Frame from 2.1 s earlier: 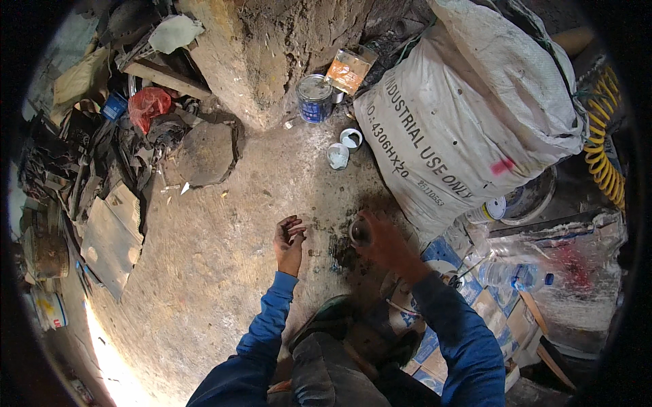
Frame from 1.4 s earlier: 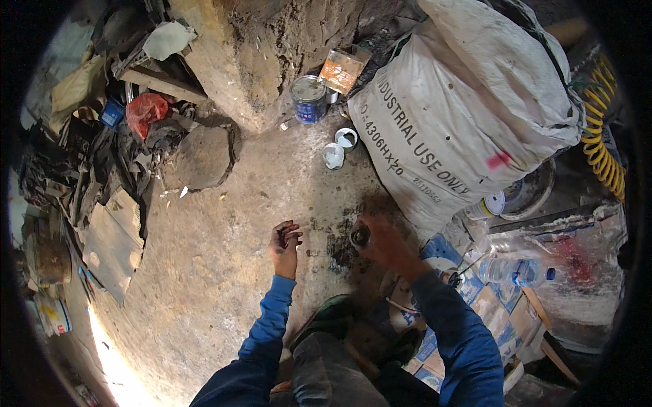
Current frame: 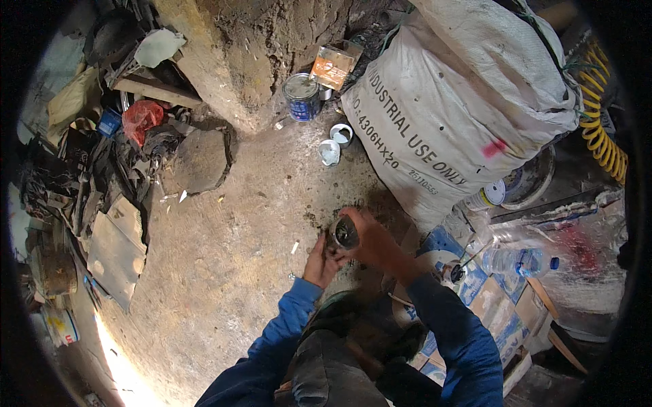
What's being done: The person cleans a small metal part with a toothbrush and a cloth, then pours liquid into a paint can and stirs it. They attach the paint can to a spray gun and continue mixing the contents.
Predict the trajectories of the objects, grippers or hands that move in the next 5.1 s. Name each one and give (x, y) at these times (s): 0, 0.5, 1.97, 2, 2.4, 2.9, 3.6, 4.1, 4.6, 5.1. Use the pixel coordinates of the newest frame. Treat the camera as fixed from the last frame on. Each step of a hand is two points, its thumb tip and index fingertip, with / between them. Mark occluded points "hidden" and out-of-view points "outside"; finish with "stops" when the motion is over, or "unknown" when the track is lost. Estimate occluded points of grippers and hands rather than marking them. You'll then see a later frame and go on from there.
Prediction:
clear plastic cup: (345, 233) (353, 239) (355, 237) (356, 235) (350, 202) stops
small metal spray gun cap: hidden hidden (363, 238) (365, 235) (396, 218) (356, 243) hidden hidden hidden hidden
left hand: (323, 234)/(333, 229) (333, 239)/(348, 235) (360, 247)/(347, 221) (359, 244)/(347, 219) (346, 212)/(337, 189) (355, 243)/(360, 233) (263, 227)/(268, 227) (348, 182)/(348, 183) (395, 175)/(393, 177) (378, 192)/(380, 193)
right hand: (347, 251)/(347, 212) (342, 269)/(348, 245) (356, 252)/(362, 242) (360, 248)/(366, 242) (428, 218)/(403, 207) (419, 231)/(394, 223) (539, 344)/(539, 346) unknown

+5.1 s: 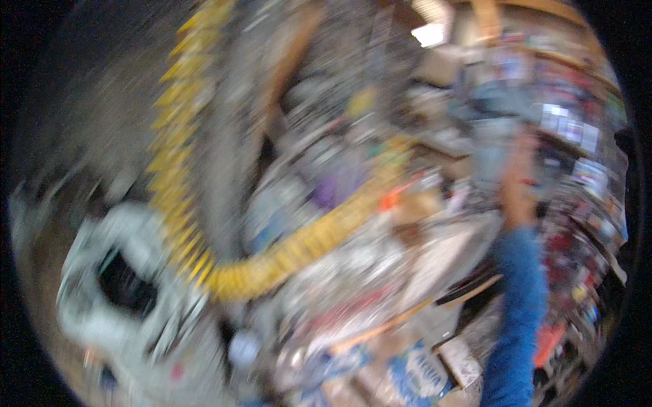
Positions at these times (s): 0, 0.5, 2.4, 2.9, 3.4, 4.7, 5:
right hand: (510, 146)/(502, 140) outside unknown

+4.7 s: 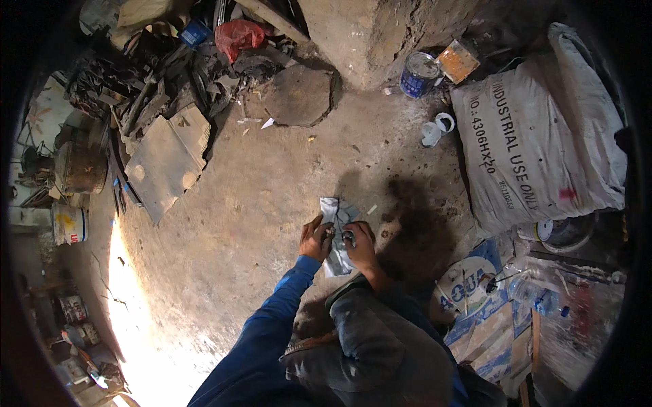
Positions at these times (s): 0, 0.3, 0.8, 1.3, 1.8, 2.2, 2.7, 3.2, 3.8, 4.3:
small metal spray gun cap: (329, 232) (331, 235) (349, 239) (352, 239) (347, 232) (348, 241) (339, 239) (353, 243) (352, 247) (346, 243)
grey-blue cloth rag: (338, 236) (340, 231) (342, 225) (338, 223) (340, 228) (337, 222) (342, 227) (339, 220) stops
left hand: (330, 235)/(329, 220) (333, 240)/(331, 224) (348, 238)/(350, 230) (348, 239)/(354, 231) (340, 235)/(346, 226) (347, 253)/(347, 237) (328, 241)/(339, 230) (350, 247)/(355, 230) (353, 253)/(353, 233) (350, 251)/(349, 233)
right hand: (351, 239)/(349, 222) (352, 250)/(350, 235) (371, 239)/(369, 227) (361, 237)/(366, 219) (358, 253)/(367, 250) (357, 235)/(358, 238) (366, 247)/(366, 242) (361, 246)/(361, 236) (356, 251)/(361, 241) (367, 248)/(364, 242)

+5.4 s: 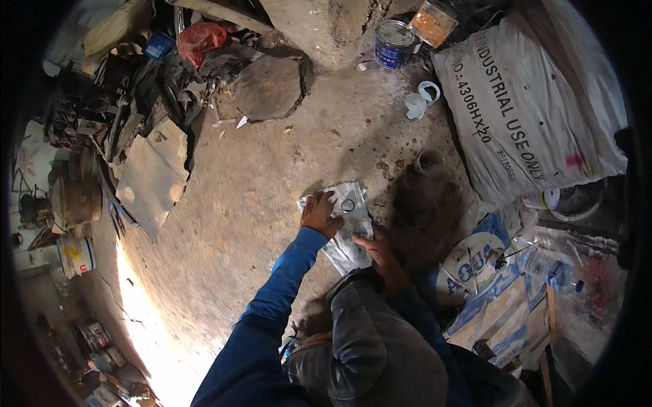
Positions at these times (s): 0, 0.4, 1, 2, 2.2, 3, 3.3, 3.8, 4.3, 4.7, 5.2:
small metal spray gun cap: (332, 212) (326, 223) hidden hidden hidden (340, 234) hidden hidden hidden hidden hidden
grey-blue cloth rag: (344, 226) (346, 223) (337, 218) (343, 213) (349, 209) (335, 209) (343, 208) (344, 212) (339, 213) (384, 218) (360, 212)
left hand: (336, 216)/(332, 197) (335, 226)/(330, 210) (313, 241)/(335, 233) (339, 221)/(339, 201) (341, 216)/(340, 195) (344, 236)/(343, 222) (340, 238)/(344, 222) (345, 255)/(345, 229) (335, 251)/(339, 231) (327, 249)/(330, 229) (339, 242)/(336, 220)
right hand: (359, 237)/(358, 226) (375, 236)/(366, 236) (350, 247)/(358, 224) (351, 243)/(350, 233) (354, 234)/(351, 230) (359, 249)/(353, 237) (354, 247)/(351, 232) (349, 241)/(350, 236) (347, 242)/(345, 227) (336, 242)/(336, 221) (350, 234)/(349, 231)

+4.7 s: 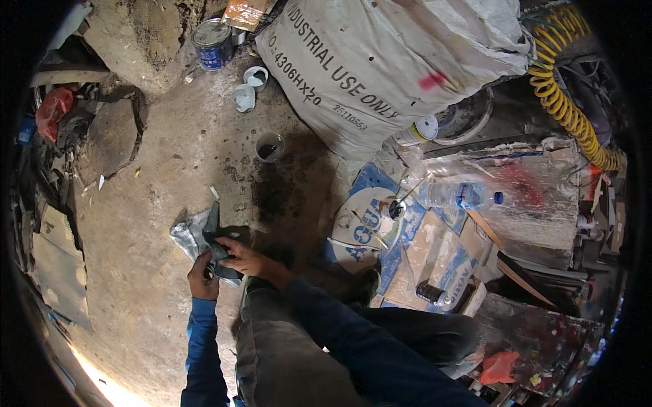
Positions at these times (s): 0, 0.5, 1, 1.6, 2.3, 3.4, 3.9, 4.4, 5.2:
small metal spray gun cap: hidden hidden (214, 254) (215, 251) (212, 234) (213, 248) (211, 243) (206, 240) (214, 239)
thin metal ring: hidden hidden hidden (198, 269) (196, 255) hidden hidden hidden hidden
left hand: (217, 272)/(209, 251) (221, 262)/(210, 241) (218, 265)/(210, 249) (211, 259)/(202, 246) (177, 251)/(190, 233) (207, 249)/(212, 230) (204, 253)/(205, 232) (203, 254)/(202, 240) (205, 256)/(203, 233)
right hand: (219, 261)/(212, 242) (227, 250)/(225, 247) (257, 248)/(254, 235) (221, 261)/(209, 244) (215, 232)/(206, 223) (220, 263)/(208, 236) (218, 254)/(208, 229) (211, 252)/(209, 232) (219, 241)/(216, 221)

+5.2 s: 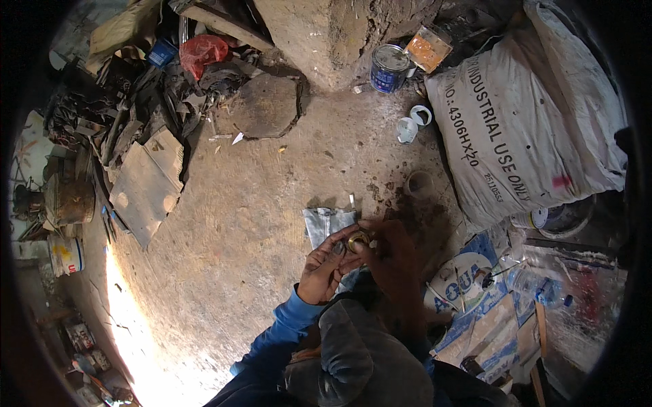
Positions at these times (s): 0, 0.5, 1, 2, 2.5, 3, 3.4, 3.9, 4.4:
small metal spray gun cap: (358, 242) (348, 247) (350, 285) (365, 247) (364, 249) (392, 283) (429, 301) (466, 318) hidden
left hand: (344, 252)/(349, 233) (333, 256)/(330, 239) (346, 286)/(335, 283) (357, 252)/(361, 244) (356, 253)/(358, 245) (380, 288)/(391, 269) (417, 313)/(423, 304) (432, 305)/(453, 283) (460, 310)/(471, 298)
right hand: (362, 246)/(368, 229) (356, 254)/(359, 239) (346, 294)/(352, 276) (368, 255)/(369, 235) (367, 262)/(365, 239) (393, 290)/(390, 273) (427, 329)/(432, 309) (452, 323)/(473, 303) (475, 313)/(477, 307)

